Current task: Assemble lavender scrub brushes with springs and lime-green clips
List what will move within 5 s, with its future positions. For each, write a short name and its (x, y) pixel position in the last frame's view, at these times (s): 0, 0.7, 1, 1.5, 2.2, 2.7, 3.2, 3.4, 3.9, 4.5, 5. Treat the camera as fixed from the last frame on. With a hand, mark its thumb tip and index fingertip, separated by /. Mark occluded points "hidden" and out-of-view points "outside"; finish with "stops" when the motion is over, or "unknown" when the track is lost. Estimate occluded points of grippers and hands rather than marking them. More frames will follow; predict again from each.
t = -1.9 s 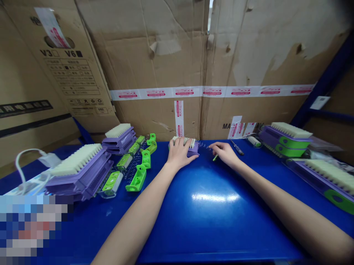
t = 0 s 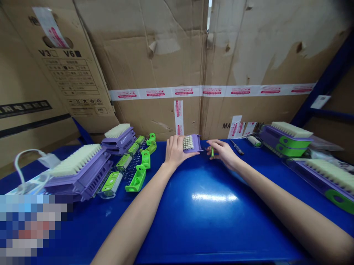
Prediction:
small lime-green spring plate: (212, 152) (209, 145) (205, 147) (204, 146) (204, 147) hidden hidden hidden hidden hidden hidden
small white and green brush head: (254, 141) (254, 141) (254, 141) (254, 141) (254, 141) (254, 141) (254, 141) (254, 141) hidden hidden (240, 141)
clear plastic end cap: (257, 144) (257, 144) (257, 144) (257, 144) (257, 144) (257, 144) (257, 144) (257, 144) hidden hidden (239, 147)
left hand: (199, 154)/(185, 138) (197, 155)/(188, 140) (200, 156)/(192, 142) (198, 154)/(189, 141) (199, 156)/(193, 143) (199, 155)/(192, 143) (197, 154)/(190, 142) (197, 154)/(189, 140) (199, 158)/(193, 144) stops
right hand: (209, 142)/(207, 142) (206, 146)/(208, 138) (203, 148)/(204, 139) (203, 148)/(206, 138) (202, 149)/(205, 140) (203, 146)/(205, 145) (203, 146)/(201, 146) (213, 140)/(209, 141) (246, 142)/(248, 137) (248, 142)/(252, 138) (240, 136)/(243, 133)

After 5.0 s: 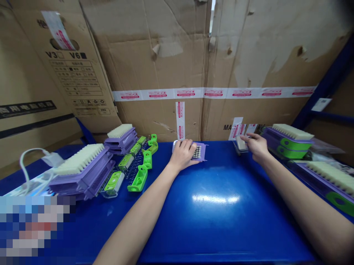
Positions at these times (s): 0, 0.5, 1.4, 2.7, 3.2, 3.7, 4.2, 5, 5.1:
small white and green brush head: (241, 143) (236, 145) (226, 148) (212, 167) (203, 164) (209, 147) (207, 148) (206, 146) (205, 145)
clear plastic end cap: (240, 149) (234, 151) (220, 157) stops
left hand: (200, 160)/(196, 145) (200, 161)/(196, 146) (199, 160)/(196, 146) (199, 156)/(193, 143) (194, 153)/(189, 140) (194, 153)/(189, 140) (198, 157)/(194, 142) stops

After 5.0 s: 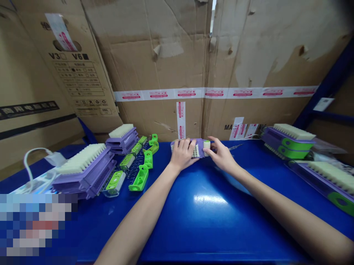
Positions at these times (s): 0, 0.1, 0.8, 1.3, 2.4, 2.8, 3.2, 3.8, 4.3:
lavender scrub brush: (190, 148) (190, 147) (190, 145) (190, 145) (191, 146) (189, 145) (190, 145) (185, 144) (181, 140)
small white and green brush head: (206, 146) (206, 145) (206, 149) (206, 148) (207, 150) (205, 149) (205, 149) (197, 139) (189, 134)
clear plastic end cap: (220, 157) (220, 157) (220, 157) (220, 157) (220, 157) (220, 157) (220, 157) (220, 157) (209, 151)
left hand: (200, 156)/(195, 140) (199, 154)/(195, 140) (195, 150)/(196, 141) (195, 151)/(195, 141) (194, 150)/(197, 142) (193, 149)/(194, 141) (193, 149)/(196, 142) (192, 149)/(184, 135) (190, 143)/(176, 132)
right hand: (205, 148)/(205, 138) (204, 147)/(203, 141) (209, 142)/(201, 147) (208, 141)/(202, 146) (209, 142)/(203, 148) (207, 141)/(203, 147) (207, 141)/(203, 150) (216, 140)/(215, 138) (210, 154)/(209, 137)

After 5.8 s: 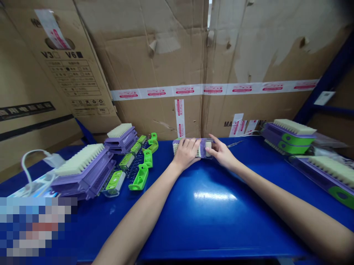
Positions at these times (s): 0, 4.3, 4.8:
clear plastic end cap: (210, 149) (217, 153) (217, 154)
left hand: (202, 156)/(200, 140) (198, 152)/(189, 139) (198, 152)/(189, 139)

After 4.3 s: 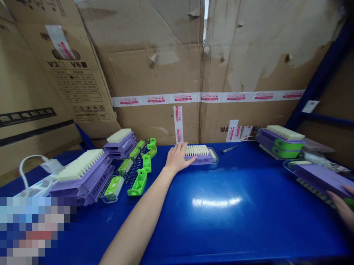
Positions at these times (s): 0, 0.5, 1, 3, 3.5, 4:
lavender scrub brush: (195, 155) (196, 155) (196, 155) hidden (325, 164) (325, 164)
left hand: (196, 157)/(187, 144) (196, 157)/(188, 144) (196, 156)/(187, 144) (183, 144)/(182, 145) (183, 144)/(182, 145) (194, 153)/(191, 149)

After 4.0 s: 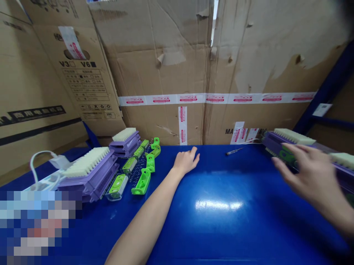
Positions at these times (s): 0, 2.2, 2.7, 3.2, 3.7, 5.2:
lavender scrub brush: (88, 169) hidden (193, 157) (192, 153) (192, 153) (198, 149)
lime-green clip: (142, 182) (142, 182) (142, 182) hidden hidden (217, 152)

